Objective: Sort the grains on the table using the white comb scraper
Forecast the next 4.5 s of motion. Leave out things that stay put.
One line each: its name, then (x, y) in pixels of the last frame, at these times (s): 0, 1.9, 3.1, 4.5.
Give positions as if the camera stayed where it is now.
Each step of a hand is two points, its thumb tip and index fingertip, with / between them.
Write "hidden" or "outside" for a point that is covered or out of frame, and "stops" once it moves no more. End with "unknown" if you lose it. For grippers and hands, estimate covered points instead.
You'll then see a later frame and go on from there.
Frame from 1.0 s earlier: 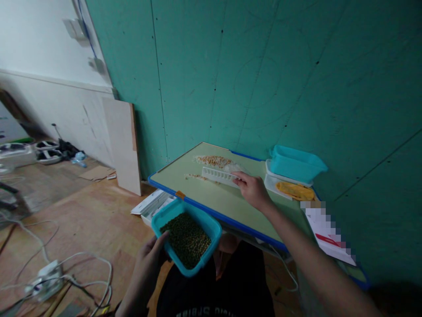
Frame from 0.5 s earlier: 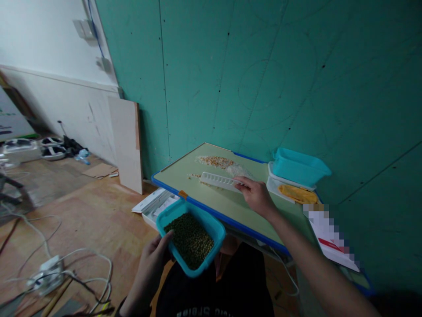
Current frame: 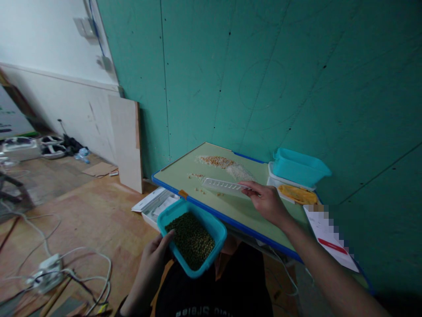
turquoise plastic container of beans: (192, 237) (179, 231) hidden hidden
white slotted comb scraper: (226, 186) (201, 167) (195, 176) (211, 191)
left hand: (178, 231)/(174, 247) (163, 226)/(160, 241) unknown
right hand: (245, 190)/(235, 186) (212, 169)/(207, 164) (206, 175)/(200, 170) (227, 197)/(219, 193)

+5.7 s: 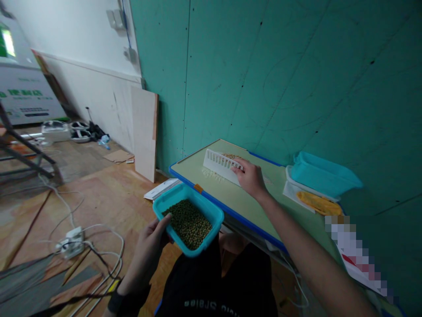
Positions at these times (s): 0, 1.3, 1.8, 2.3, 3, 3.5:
turquoise plastic container of beans: (188, 220) (189, 221) (194, 224) (194, 226) stops
white slotted comb scraper: (223, 166) (213, 181) (210, 189) (186, 176) (222, 174) (247, 173)
left hand: (172, 214)/(170, 229) (173, 214)/(172, 227) (177, 216)/(175, 232) (181, 218)/(177, 231) (179, 219)/(179, 229) (181, 218)/(180, 228)
right hand: (233, 168)/(228, 162) (228, 183)/(222, 179) (226, 196)/(217, 192) (201, 190)/(192, 179) (217, 184)/(214, 174) (260, 189)/(251, 176)

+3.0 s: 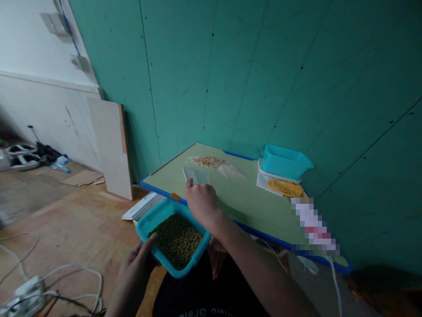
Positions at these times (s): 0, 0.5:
white slotted comb scraper: (196, 178) (221, 172)
right hand: (192, 190)/(189, 180) (234, 186)/(225, 175)

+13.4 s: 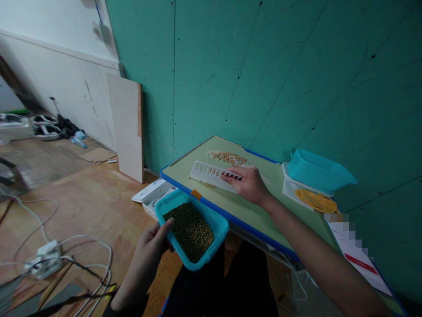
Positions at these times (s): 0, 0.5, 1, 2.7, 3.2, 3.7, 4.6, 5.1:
turquoise plastic container of beans: (191, 229) (193, 230) (199, 233) hidden (198, 233) (199, 234) (210, 237) (210, 238)
white slotted comb scraper: (216, 177) (234, 189) (229, 215) (226, 167) (222, 171) (237, 178) (254, 186) (253, 194)
right hand: (222, 176)/(218, 177) (243, 192)/(237, 194) (248, 216)/(237, 218) (230, 165)/(230, 166) (227, 169)/(228, 169) (241, 176)/(241, 175) (261, 185)/(258, 184) (262, 194)/(257, 194)

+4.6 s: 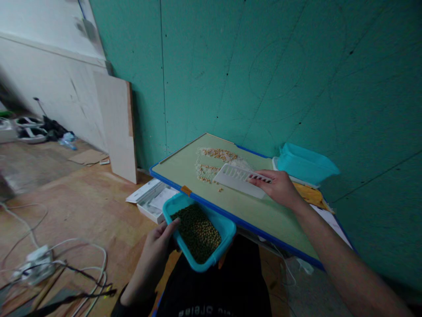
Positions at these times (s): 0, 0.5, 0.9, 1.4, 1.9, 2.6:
white slotted comb scraper: (242, 180) (240, 187) (231, 200) (222, 178) (228, 185) (229, 195)
right hand: (247, 178)/(246, 178) (248, 187)/(244, 187) (242, 199)/(237, 199) (230, 176)/(228, 177) (234, 184)/(232, 185) (239, 195)/(235, 197)

